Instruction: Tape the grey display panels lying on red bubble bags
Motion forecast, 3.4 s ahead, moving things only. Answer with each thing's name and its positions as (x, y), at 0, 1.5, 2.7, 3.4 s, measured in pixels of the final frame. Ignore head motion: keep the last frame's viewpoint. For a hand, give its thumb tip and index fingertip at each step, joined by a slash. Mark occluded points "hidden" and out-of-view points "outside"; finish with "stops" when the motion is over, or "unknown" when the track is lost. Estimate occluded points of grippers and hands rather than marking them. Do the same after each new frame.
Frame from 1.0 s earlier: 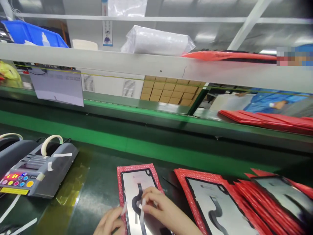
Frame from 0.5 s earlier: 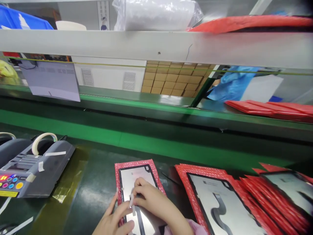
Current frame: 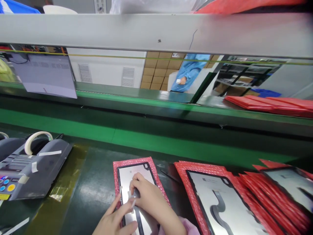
left hand: (120, 226)/(141, 227) (130, 178)/(119, 163) (187, 227)/(219, 222) (195, 223)/(225, 230)
right hand: (133, 200)/(132, 195) (141, 179)/(142, 178) (228, 219)/(235, 226) (212, 196)/(213, 191)

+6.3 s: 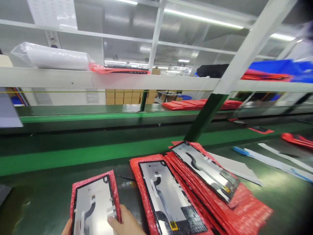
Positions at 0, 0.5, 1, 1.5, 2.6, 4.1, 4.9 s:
grey display panel: (95, 212) (172, 189) (187, 187) (187, 187) (187, 187) hidden hidden
red bubble bag: (93, 178) (152, 146) (156, 156) (156, 156) (156, 156) hidden hidden
grey display panel: (204, 170) (204, 170) (204, 170) (204, 170) (218, 170) (185, 184) (185, 184)
red bubble bag: (237, 198) (237, 198) (237, 198) (237, 198) (256, 205) (155, 182) (155, 182)
right hand: (109, 223)/(111, 211) (176, 173)/(170, 166) (244, 215)/(234, 210) (245, 207)/(233, 203) (252, 212)/(235, 208) (233, 203)/(229, 208) (244, 182)/(245, 185)

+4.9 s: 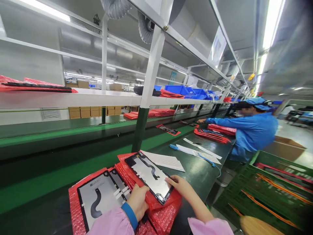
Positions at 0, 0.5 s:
red bubble bag: (132, 180) (134, 191)
left hand: (151, 189)/(146, 178) (135, 197)/(130, 175)
right hand: (167, 177)/(168, 178) (171, 168)/(172, 175)

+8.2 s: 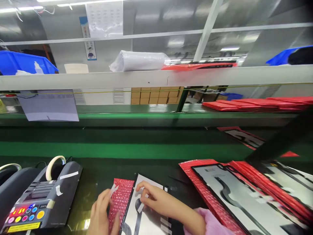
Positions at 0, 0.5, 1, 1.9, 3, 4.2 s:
grey display panel: (147, 209) (150, 210) (150, 210) (150, 210) (150, 210) (154, 205)
red bubble bag: (120, 199) (120, 199) (120, 199) (120, 199) (120, 199) (126, 204)
white tape strip: (141, 206) (136, 209) (136, 211) hidden hidden hidden
left hand: (116, 206)/(114, 189) (126, 203)/(123, 185) (128, 206)/(127, 185) (135, 202)/(127, 175) (138, 191)/(147, 183) (120, 184)/(111, 180)
right hand: (143, 201)/(136, 194) (136, 204)/(131, 195) (135, 204)/(133, 193) (145, 201)/(145, 205) (152, 195)/(152, 201) (168, 196)/(163, 191)

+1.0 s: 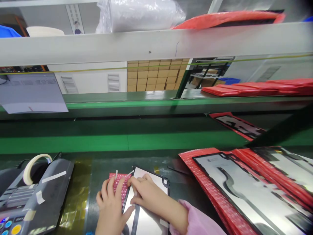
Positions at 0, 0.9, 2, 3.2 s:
grey display panel: (148, 206) (148, 206) (148, 206) (152, 200)
red bubble bag: (119, 186) (119, 186) (119, 186) (122, 202)
left hand: (124, 201)/(122, 180) (132, 201)/(122, 171) (135, 186)/(144, 178) (114, 181)/(105, 177)
right hand: (132, 200)/(129, 189) (142, 198)/(142, 201) (149, 188)/(150, 194) (167, 193)/(161, 185)

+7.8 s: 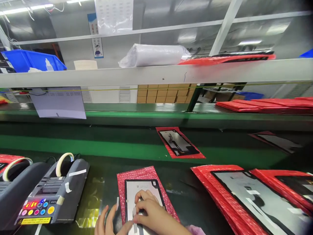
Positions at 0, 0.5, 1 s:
right hand: (133, 223)/(135, 222) (135, 210)/(137, 206) (138, 204)/(140, 208)

